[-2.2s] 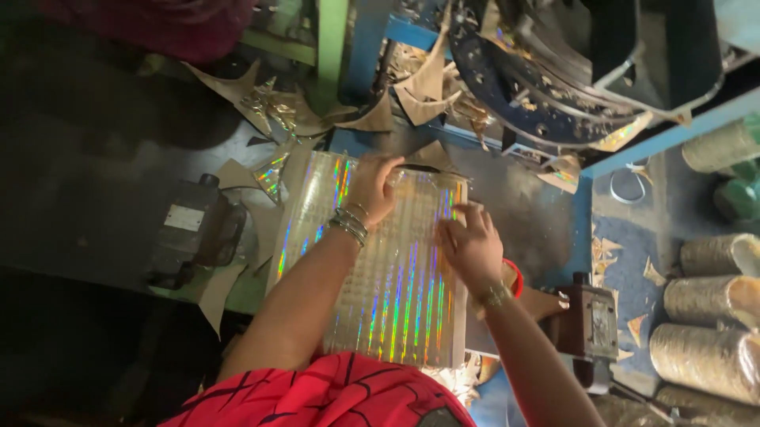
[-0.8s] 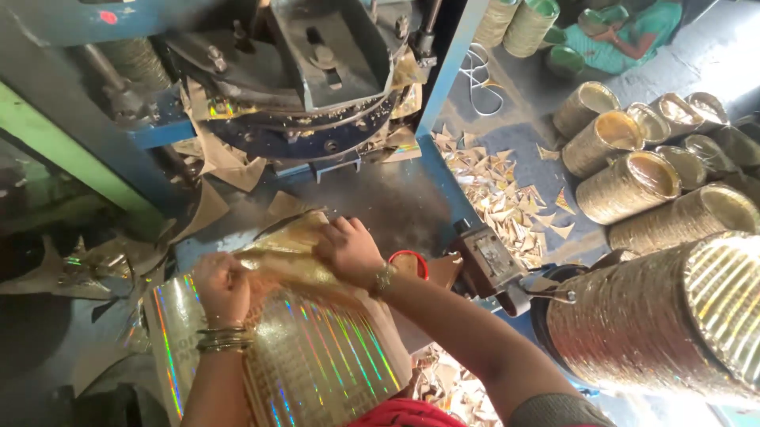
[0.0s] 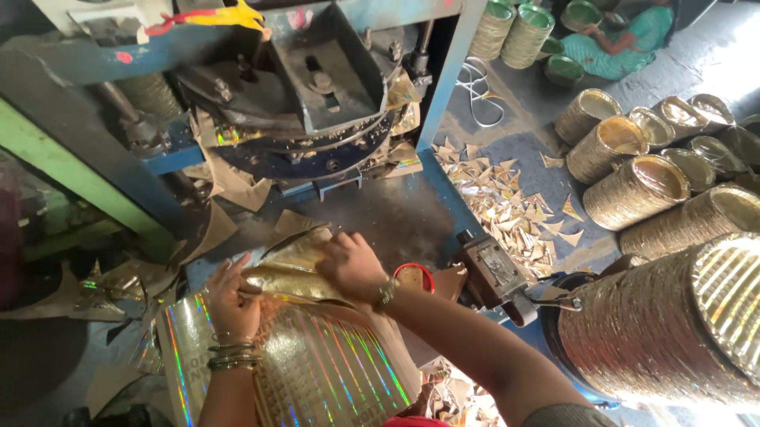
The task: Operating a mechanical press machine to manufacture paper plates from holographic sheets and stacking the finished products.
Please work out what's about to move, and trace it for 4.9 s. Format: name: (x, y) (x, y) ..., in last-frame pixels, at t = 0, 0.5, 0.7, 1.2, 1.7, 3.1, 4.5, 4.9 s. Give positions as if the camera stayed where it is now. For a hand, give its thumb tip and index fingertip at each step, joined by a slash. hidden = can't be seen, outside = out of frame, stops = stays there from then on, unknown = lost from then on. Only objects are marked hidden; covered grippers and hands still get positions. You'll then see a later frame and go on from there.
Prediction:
holographic gold sheet: (323, 350) (323, 338) (323, 334) (324, 356) (318, 349) (313, 340) hidden hidden
holographic gold paper plate: hidden hidden hidden hidden hidden hidden (360, 234) (390, 326)
left hand: (255, 286)/(254, 274) (256, 285)/(253, 282) (253, 286)/(249, 278) (261, 282)/(257, 261) (254, 278)/(250, 273) (254, 281)/(249, 263) outside unknown
right hand: (324, 274)/(319, 261) (322, 284)/(319, 273) (319, 268)/(316, 252) (321, 284)/(316, 270) (564, 279)/(558, 265) (504, 234)/(501, 232) (355, 289)/(339, 245) (278, 181)/(274, 161)

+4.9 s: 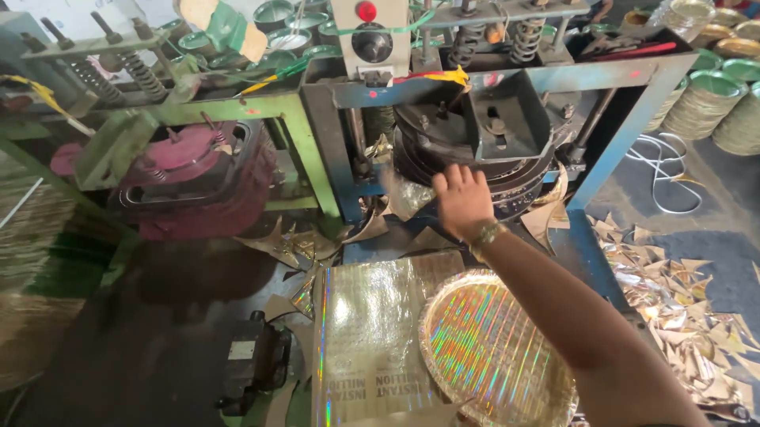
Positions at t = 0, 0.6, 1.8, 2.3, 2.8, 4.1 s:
holographic gold sheet: hidden outside (477, 171) (487, 167) (487, 167) hidden
holographic gold paper plate: (499, 350) (499, 350) (499, 350) (499, 350) (505, 343) outside
metal control lever: hidden (722, 422) hidden hidden (704, 424) (704, 409)
right hand: (442, 195)/(443, 180) outside/(493, 398) unknown

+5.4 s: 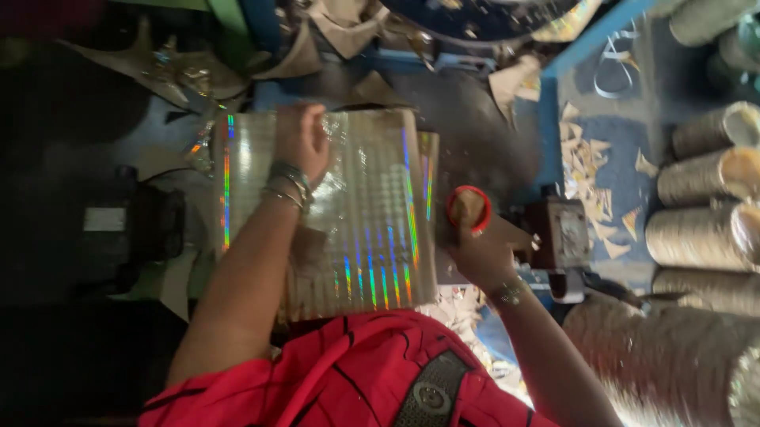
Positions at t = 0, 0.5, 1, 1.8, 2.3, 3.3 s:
holographic gold sheet: (338, 213) (241, 227) (241, 215) (248, 219) (188, 226) (490, 203)
metal control lever: (608, 297) hidden hidden hidden hidden (625, 312)
left hand: (320, 129)/(320, 106) (303, 135)/(307, 104) (302, 137)/(307, 135) (304, 136)/(304, 129) (304, 134)/(308, 122) (301, 136)/(292, 121)
right hand: (454, 249)/(467, 213) (380, 169)/(383, 152) (392, 151)/(388, 127) (392, 154)/(387, 147) (393, 150)/(391, 130) (629, 332)/(633, 312)

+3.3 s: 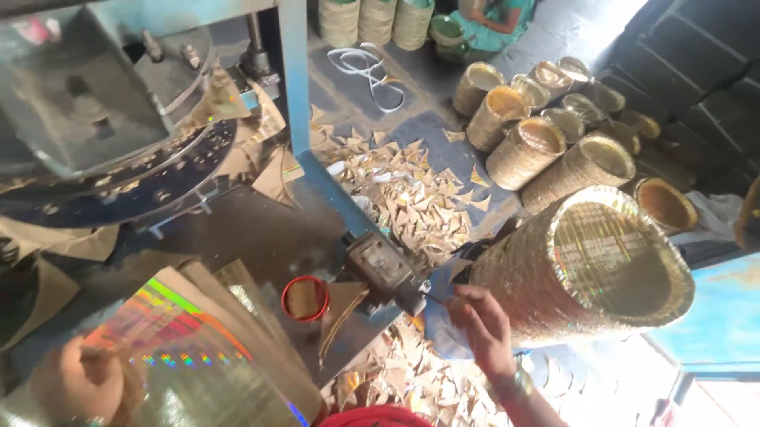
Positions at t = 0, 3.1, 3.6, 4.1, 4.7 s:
holographic gold sheet: (196, 356) hidden hidden hidden outside
metal control lever: (437, 299) hidden (430, 314) (430, 314) hidden
curved paper offcuts: hidden (110, 234) outside (75, 414) hidden
right hand: (461, 304)/(454, 286) (152, 199)/(136, 192) outside/(94, 400) (103, 402)/(95, 341) (309, 343)/(297, 336)

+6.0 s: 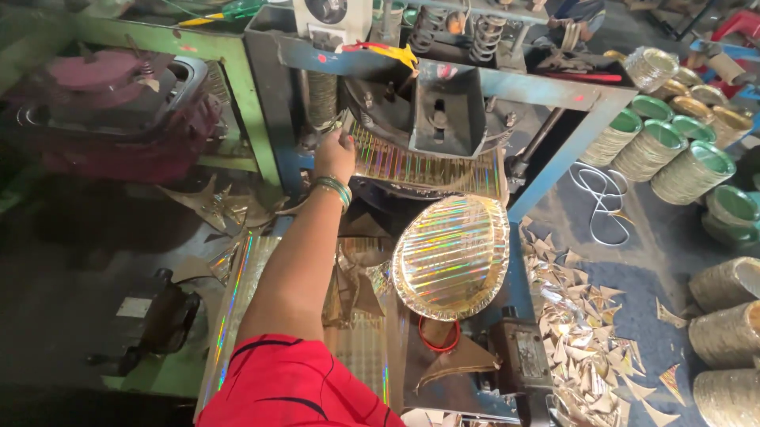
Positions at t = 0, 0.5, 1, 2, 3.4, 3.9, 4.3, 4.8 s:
holographic gold sheet: (344, 338) (344, 338) (344, 338) (344, 338) (344, 338) (344, 338) (344, 338) (275, 292)
curved paper offcuts: (354, 285) (354, 285) (354, 285) (354, 285) (354, 285) (354, 285) (535, 268) hidden
left hand: (350, 134)/(343, 129) (333, 164)/(337, 174) (424, 236)/(421, 257) outside (335, 259)/(333, 249) (323, 250)/(322, 241) (318, 246)/(318, 236) (359, 249)/(344, 246)

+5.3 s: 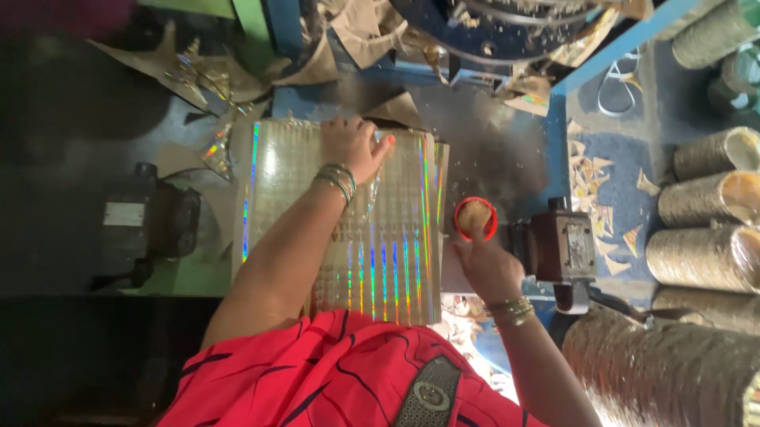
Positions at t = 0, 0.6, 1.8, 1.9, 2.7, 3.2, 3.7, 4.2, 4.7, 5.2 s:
holographic gold sheet: (350, 225) (359, 234) (351, 232) (349, 232) (350, 227) (361, 229) (365, 237) (369, 233) (364, 227) (237, 312)
metal control lever: (620, 316) (620, 316) (620, 316) (620, 316) (620, 316) (620, 316) (605, 321) hidden hidden hidden
left hand: (388, 139)/(370, 128) (348, 148)/(357, 122) (340, 145)/(344, 149) (342, 145)/(343, 151) (341, 148)/(344, 148) (349, 149)/(359, 140) (352, 156)/(361, 144) (352, 151)/(361, 137) (359, 144)/(364, 124) (160, 377)/(170, 365)
right hand: (458, 248)/(473, 228) (411, 187)/(416, 166) (414, 175)/(414, 164) (414, 180)/(409, 171) (410, 190)/(411, 184) (648, 279)/(641, 268) (635, 341)/(629, 332) (617, 224)/(616, 216) (604, 222)/(604, 214) unknown

